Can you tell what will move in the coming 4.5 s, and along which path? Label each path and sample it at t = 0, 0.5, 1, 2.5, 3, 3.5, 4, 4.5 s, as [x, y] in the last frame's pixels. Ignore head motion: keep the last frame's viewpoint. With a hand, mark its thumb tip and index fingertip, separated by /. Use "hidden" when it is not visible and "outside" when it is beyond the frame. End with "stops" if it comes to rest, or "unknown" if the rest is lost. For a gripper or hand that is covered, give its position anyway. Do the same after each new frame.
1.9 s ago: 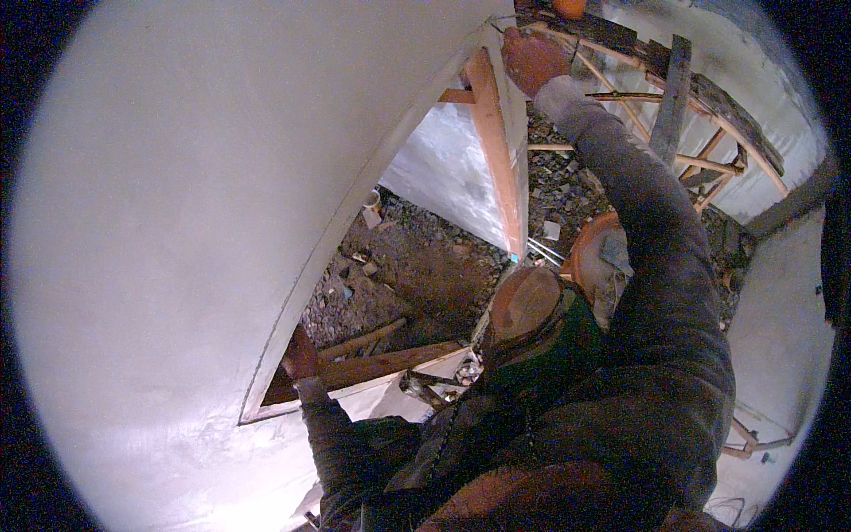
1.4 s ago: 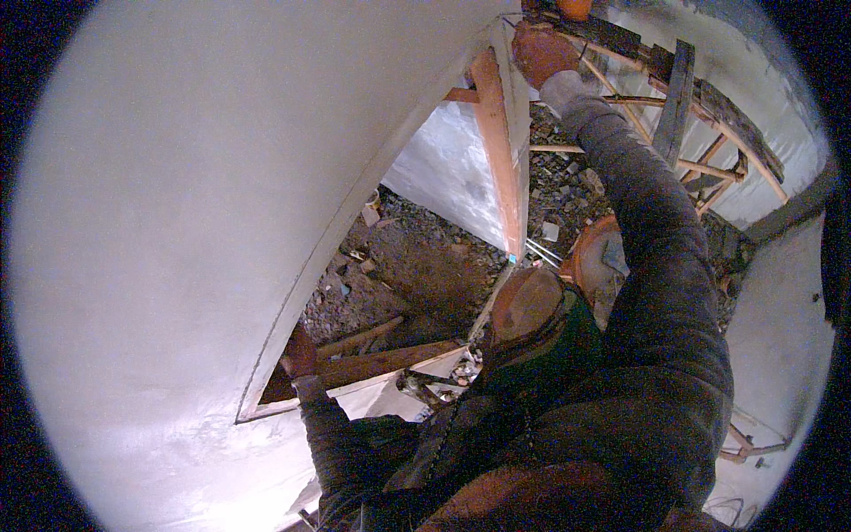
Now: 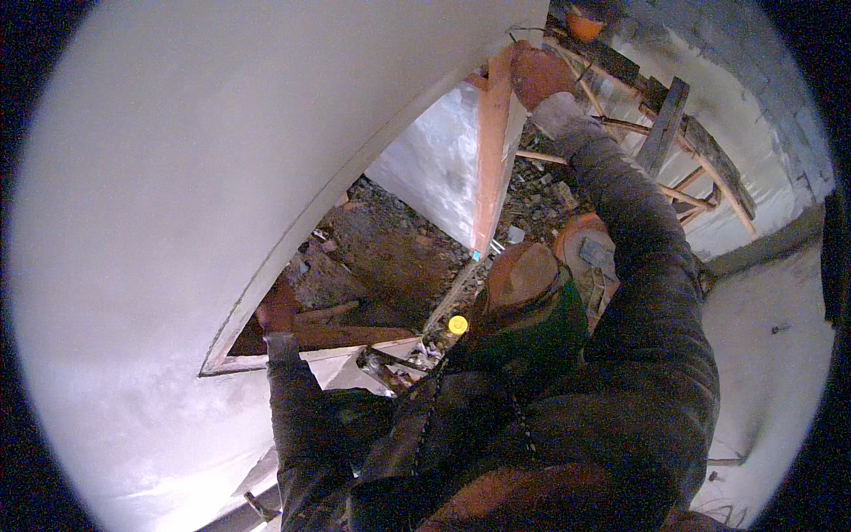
bent metal rod clamp: [540, 66] [544, 76] [540, 80] [551, 76] [549, 78] [528, 88] [518, 102] [506, 110]
right hand: [516, 64]/[522, 57] [519, 77]/[527, 63] [518, 79]/[527, 63] [524, 78]/[532, 72] [520, 73]/[532, 63] [492, 79]/[522, 68] [472, 96]/[507, 74] [473, 103]/[495, 92]

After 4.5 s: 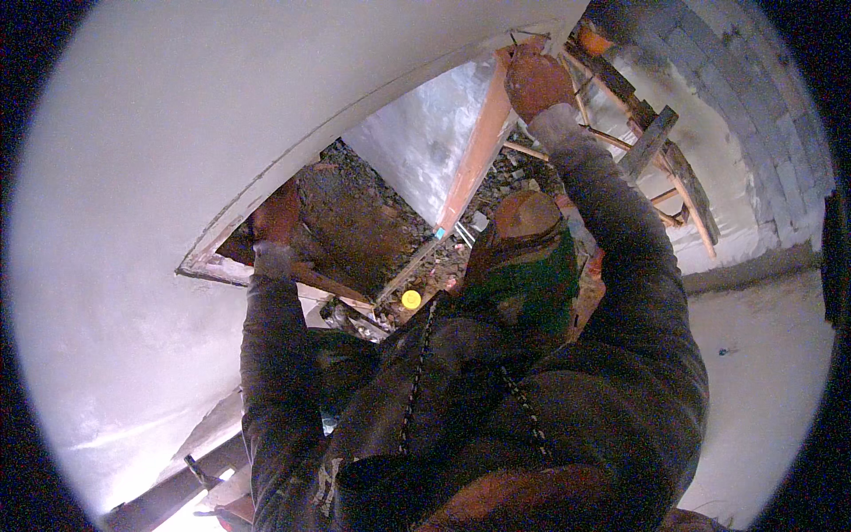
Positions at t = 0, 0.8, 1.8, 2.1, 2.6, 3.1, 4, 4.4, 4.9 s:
bent metal rod clamp: [536, 72] [522, 82] hidden hidden hidden hidden [268, 260] [265, 253] [286, 236]
left hand: [282, 185]/[275, 163] [290, 179]/[283, 154] [283, 189]/[275, 170] [289, 184]/[281, 167] [300, 170]/[289, 157] [297, 172]/[287, 162] [313, 173]/[305, 163] stops
right hand: [510, 59]/[529, 55] [499, 77]/[515, 58] [576, 214]/[581, 212] [582, 210]/[588, 208] [600, 208]/[607, 206] [618, 127]/[618, 117] [243, 248]/[257, 262] [238, 243]/[247, 256] [261, 221]/[266, 237]

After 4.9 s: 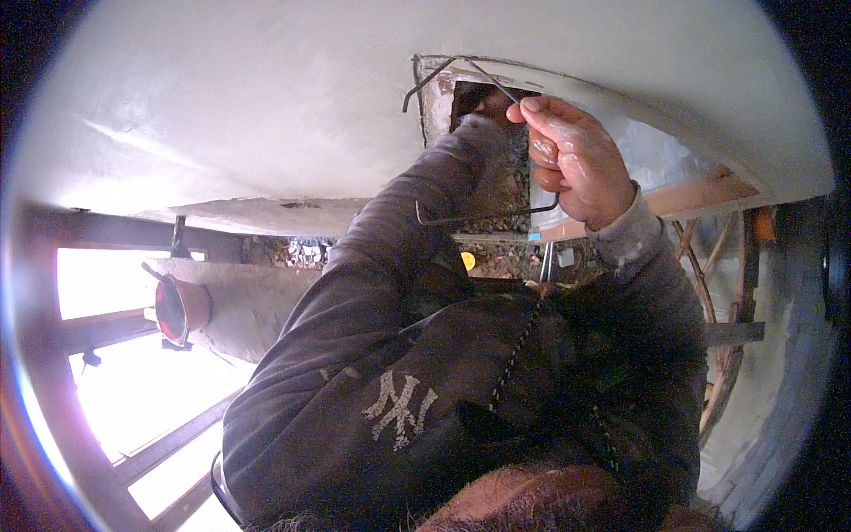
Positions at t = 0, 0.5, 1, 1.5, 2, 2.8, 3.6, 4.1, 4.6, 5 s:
bent metal rod clamp: [537, 136] [598, 156] [635, 167] [661, 182] [679, 187] [707, 208] [689, 196] [690, 188] [702, 198] [694, 189]
left hand: [529, 107]/[528, 92] [526, 103]/[530, 84] [512, 101]/[518, 81] [505, 105]/[516, 83] [496, 91]/[509, 74] [485, 101]/[497, 81] [479, 89]/[490, 70] [481, 90]/[498, 74] [479, 92]/[481, 79] [493, 89]/[496, 77]
right hand: [531, 103]/[517, 118] [596, 122]/[580, 134] [635, 138]/[617, 147] [665, 154]/[647, 163] [682, 161]/[665, 168] [711, 187]/[697, 191] [686, 170]/[672, 175] [689, 166]/[670, 170] [716, 191]/[681, 168] [693, 163]/[680, 167]

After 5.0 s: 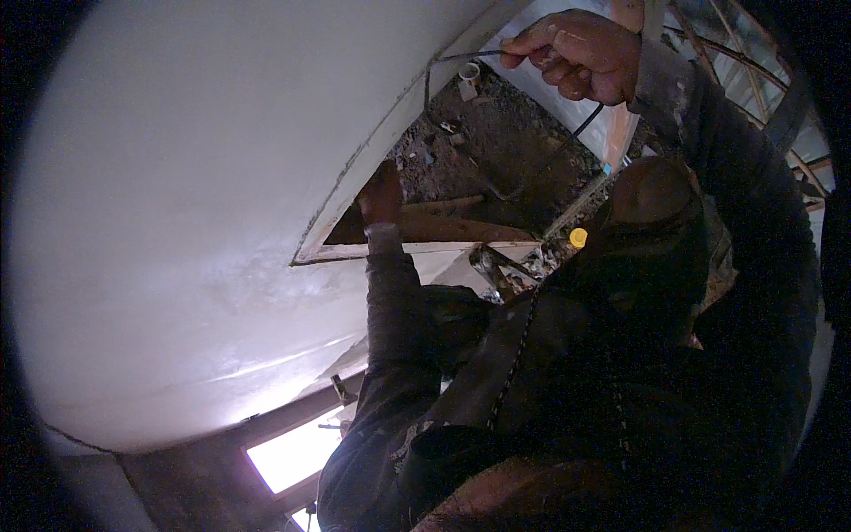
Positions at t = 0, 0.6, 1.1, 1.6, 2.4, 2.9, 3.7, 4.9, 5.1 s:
bent metal rod clamp: [549, 61] [579, 45] [608, 26] [662, 8] hidden hidden outside outside outside
left hand: [389, 167]/[382, 158] [391, 168]/[385, 160] [387, 172]/[375, 161] [392, 166]/[384, 157] [389, 180]/[383, 165] [405, 167]/[399, 146] [391, 165]/[382, 152] [403, 164]/[393, 145] [406, 163]/[396, 144]
right hand: [512, 48]/[511, 68] [540, 30]/[542, 51] [579, 12]/[581, 25] outside [706, 200]/[709, 197] [760, 181]/[763, 182] outside outside outside

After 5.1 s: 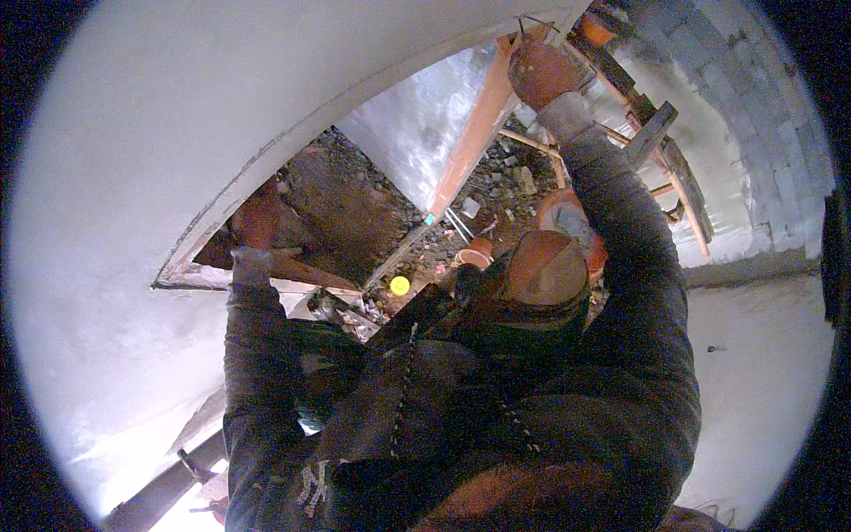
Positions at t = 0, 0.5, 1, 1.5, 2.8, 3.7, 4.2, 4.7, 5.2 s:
bent metal rod clamp: [541, 60] [531, 59] [517, 63] [513, 67] [487, 80] [470, 91] [456, 101] [440, 115] [414, 138]
left hand: [266, 190]/[260, 166] [267, 190]/[261, 167] [269, 190]/[262, 166] [272, 185]/[264, 162] [277, 176]/[273, 153] stops
right hand: [518, 49]/[530, 46] [507, 50]/[522, 43] [485, 68]/[495, 56] [483, 68]/[497, 61] [449, 96]/[468, 86] [435, 98]/[453, 100] [420, 114]/[438, 115] [401, 126]/[424, 123] [379, 149]/[404, 127]

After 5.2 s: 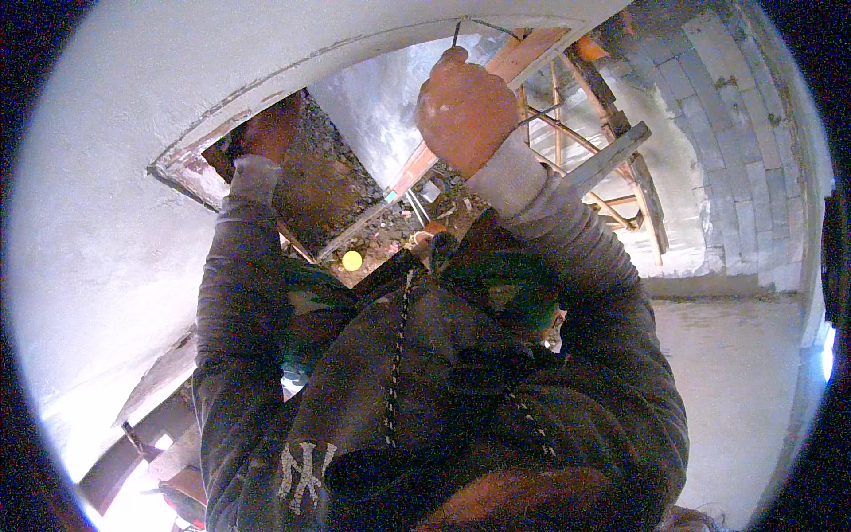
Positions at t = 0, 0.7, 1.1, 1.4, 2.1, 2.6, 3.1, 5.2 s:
bent metal rod clamp: [467, 84] [548, 115] [574, 105] [522, 101] [432, 92] [428, 85] [470, 72] [562, 57]
left hand: [285, 107]/[284, 85] [269, 114]/[269, 93] [262, 106]/[258, 92] [250, 119]/[247, 107] [250, 130]/[256, 111] [251, 124]/[251, 113] [228, 133]/[216, 128] [217, 153]/[220, 131]
right hand: [432, 85]/[458, 73] [529, 112]/[533, 98] [579, 106]/[569, 100] [519, 89]/[501, 93] [422, 70]/[401, 72] [416, 64]/[398, 83] [464, 51]/[447, 70] [559, 43]/[548, 52]

